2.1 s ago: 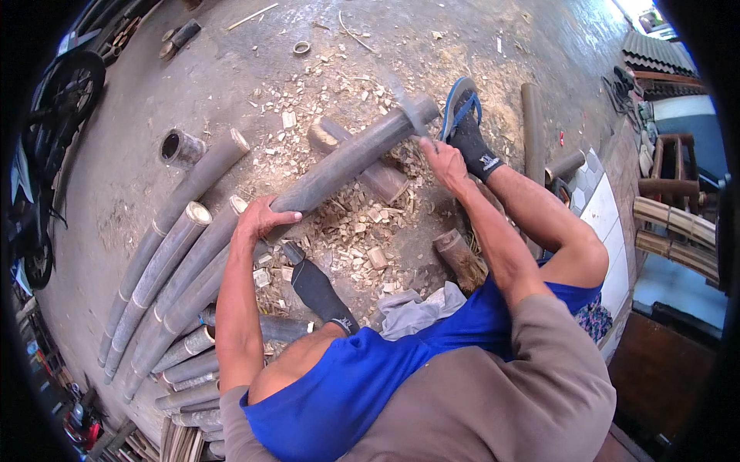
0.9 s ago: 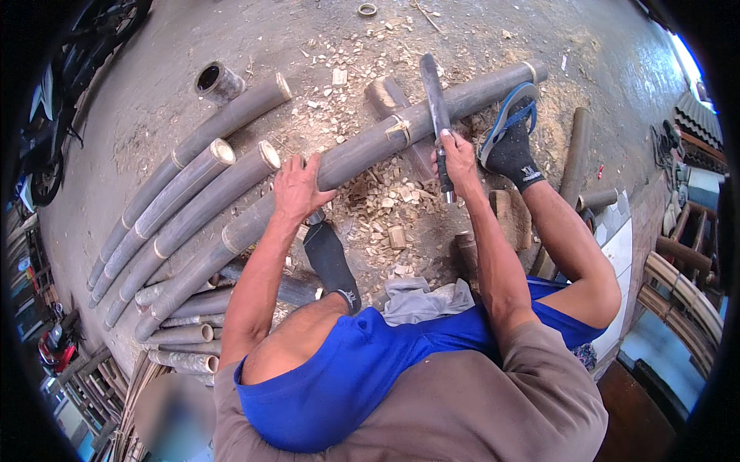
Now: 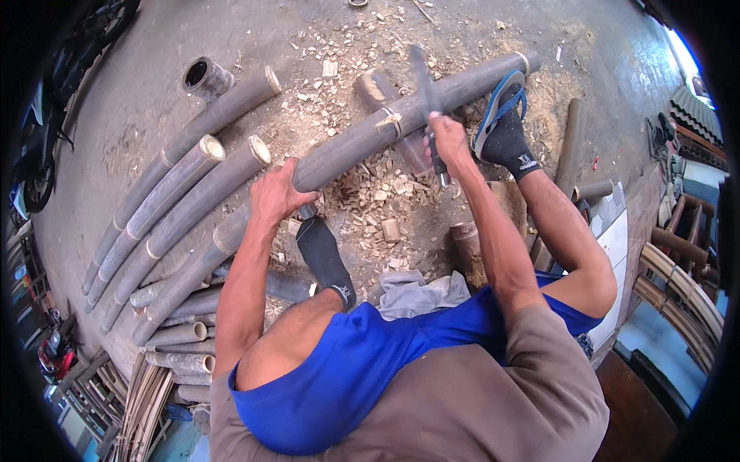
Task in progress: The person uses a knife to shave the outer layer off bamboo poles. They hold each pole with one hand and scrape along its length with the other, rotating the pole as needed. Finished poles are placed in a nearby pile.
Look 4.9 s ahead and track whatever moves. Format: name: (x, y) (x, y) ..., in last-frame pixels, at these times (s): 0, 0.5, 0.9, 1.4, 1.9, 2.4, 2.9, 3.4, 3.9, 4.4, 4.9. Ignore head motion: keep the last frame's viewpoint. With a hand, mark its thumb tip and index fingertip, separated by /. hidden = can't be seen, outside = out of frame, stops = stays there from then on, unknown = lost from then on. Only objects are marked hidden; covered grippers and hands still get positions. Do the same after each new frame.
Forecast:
long knife with black handle: (431, 112) (428, 112) (408, 122) (418, 121) (380, 148) (389, 141) (381, 158) (417, 120) (424, 118) (382, 153) (384, 148)
right hand: (426, 120)/(423, 140) (420, 125)/(420, 148) (416, 134)/(414, 155) (420, 130)/(420, 148) (392, 171)/(415, 170) (398, 157)/(422, 167) (403, 162)/(428, 164) (420, 139)/(440, 156) (419, 141)/(435, 155) (399, 158)/(420, 167) (406, 148)/(423, 158)

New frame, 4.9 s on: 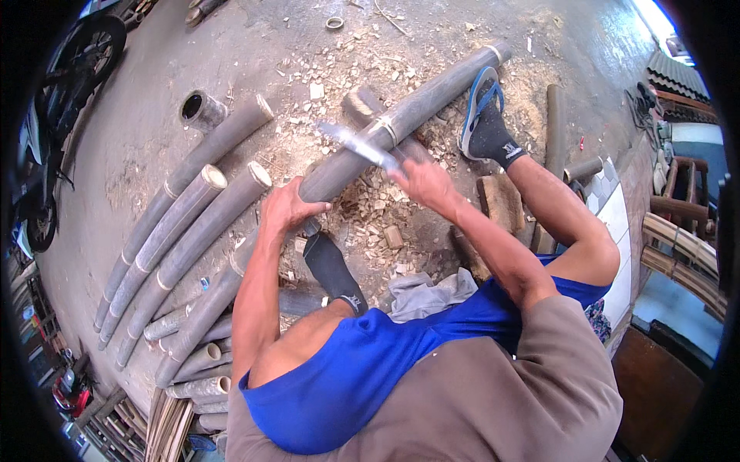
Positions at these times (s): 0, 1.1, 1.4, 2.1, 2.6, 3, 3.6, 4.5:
long gray-brown bamboo pole: (311, 191) (316, 193) (317, 191) (318, 186) (320, 184) (318, 185) (324, 180) (318, 185)
long knife with black handle: (379, 157) (375, 164) (379, 162) (423, 117) (425, 121) (384, 151) (417, 126) (396, 136)
right hand: (400, 154)/(417, 162) (394, 156)/(414, 166) (397, 164)/(414, 169) (414, 146)/(426, 156) (406, 159)/(421, 165) (405, 156)/(423, 164) (408, 148)/(424, 158) (409, 151)/(422, 155)

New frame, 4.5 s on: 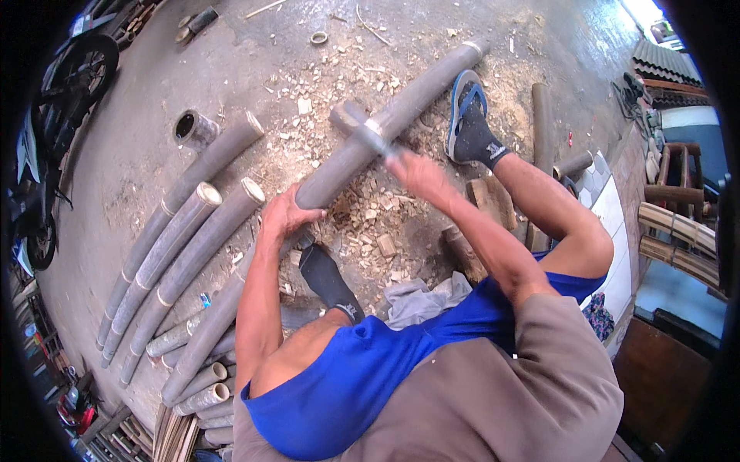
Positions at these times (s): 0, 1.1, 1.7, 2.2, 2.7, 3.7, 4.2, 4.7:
long knife with black handle: (382, 146) (385, 136) (417, 124) (393, 139) (374, 164) (380, 148) (416, 110) (364, 175)
right hand: (394, 159)/(408, 162) (381, 162)/(399, 169) (399, 156)/(413, 158) (399, 159)/(415, 165) (389, 168)/(407, 171) (387, 168)/(402, 177) (403, 134)/(420, 145) (382, 188)/(398, 180)

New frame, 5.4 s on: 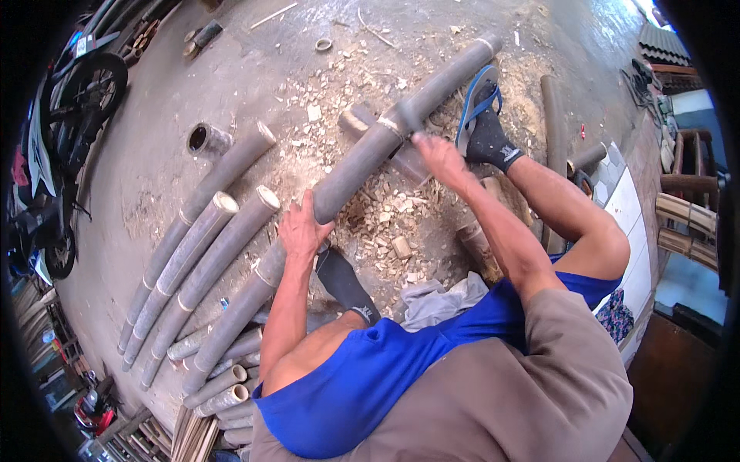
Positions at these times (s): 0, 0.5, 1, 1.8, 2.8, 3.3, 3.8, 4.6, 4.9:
long gray-brown bamboo pole: (326, 203) (323, 205) (321, 207) (318, 209) (322, 205) (320, 208) (325, 202) (350, 204) (366, 179)
long knife with black handle: (414, 125) (408, 138) (381, 181) (384, 157) (420, 133) (420, 126) (419, 140) (428, 132) (389, 167)
left hand: (334, 227)/(308, 193) (332, 227)/(309, 195) (328, 229)/(307, 195) (329, 228)/(307, 194) (328, 227)/(314, 199) (322, 231)/(306, 203) (332, 227)/(310, 200) (332, 258)/(307, 232) (349, 230)/(324, 202)
right hand: (404, 169)/(423, 171) (409, 158)/(422, 162) (398, 178)/(419, 181) (403, 166)/(420, 170) (414, 157)/(430, 167) (421, 145)/(437, 155) (421, 163)/(422, 168) (429, 157)/(446, 164) (401, 178)/(426, 176)

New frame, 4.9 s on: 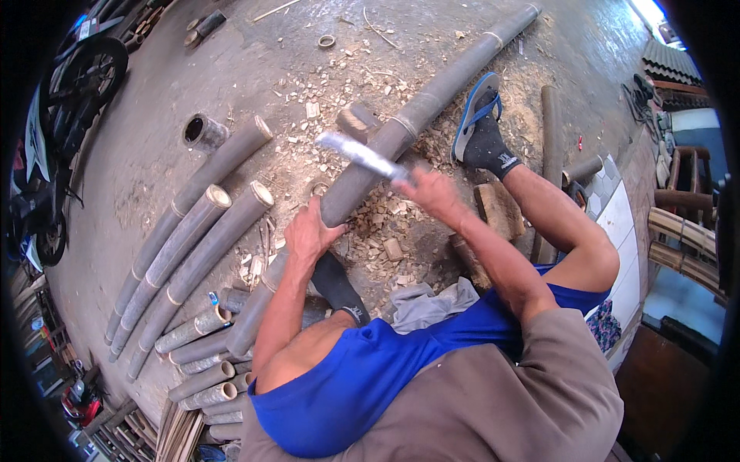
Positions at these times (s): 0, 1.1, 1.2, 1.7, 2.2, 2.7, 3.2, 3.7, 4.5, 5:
long gray-brown bamboo pole: (361, 178) (355, 175) (362, 174) (353, 174) (347, 167) (355, 161) (353, 164) stops
long knife with black handle: (384, 166) (380, 165) (404, 145) (386, 166) (380, 148) (424, 97) (412, 112) (387, 149) (382, 154) (397, 121)
left hand: (341, 228)/(316, 200) (343, 224)/(317, 195) (344, 226)/(319, 196) (339, 225)/(317, 198) (333, 217)/(311, 191) (336, 215)/(311, 187) (340, 214)/(313, 185) (335, 221)/(307, 191) (335, 218)/(317, 198) (336, 227)/(309, 190)
right hand: (396, 179)/(421, 178) (401, 166)/(422, 171) (415, 156)/(432, 163) (405, 161)/(427, 164) (394, 153)/(416, 159) (419, 121)/(431, 138) (414, 138)/(433, 145) (407, 150)/(427, 156) (401, 151)/(420, 156) (409, 134)/(424, 145)

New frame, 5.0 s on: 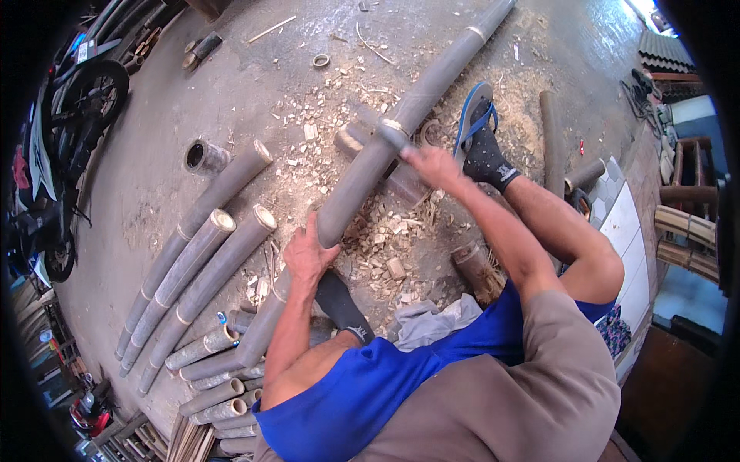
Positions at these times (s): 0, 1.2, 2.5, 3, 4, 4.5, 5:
long gray-brown bamboo pole: (356, 188) (338, 176) (350, 177) (342, 172) stops
long knife with black handle: (397, 140) (386, 139) (423, 105) (418, 111) (401, 112) (393, 124) (436, 95)
left hand: (340, 248)/(312, 212) (315, 240)/(299, 213) (326, 242)/(302, 206) (314, 242)/(287, 209) (314, 249)/(287, 216) stops
right hand: (409, 152)/(425, 162) (399, 138)/(416, 151) (425, 123)/(438, 137) (427, 113)/(422, 132) (411, 110)/(412, 132) (408, 114)/(407, 135) (422, 108)/(417, 128)

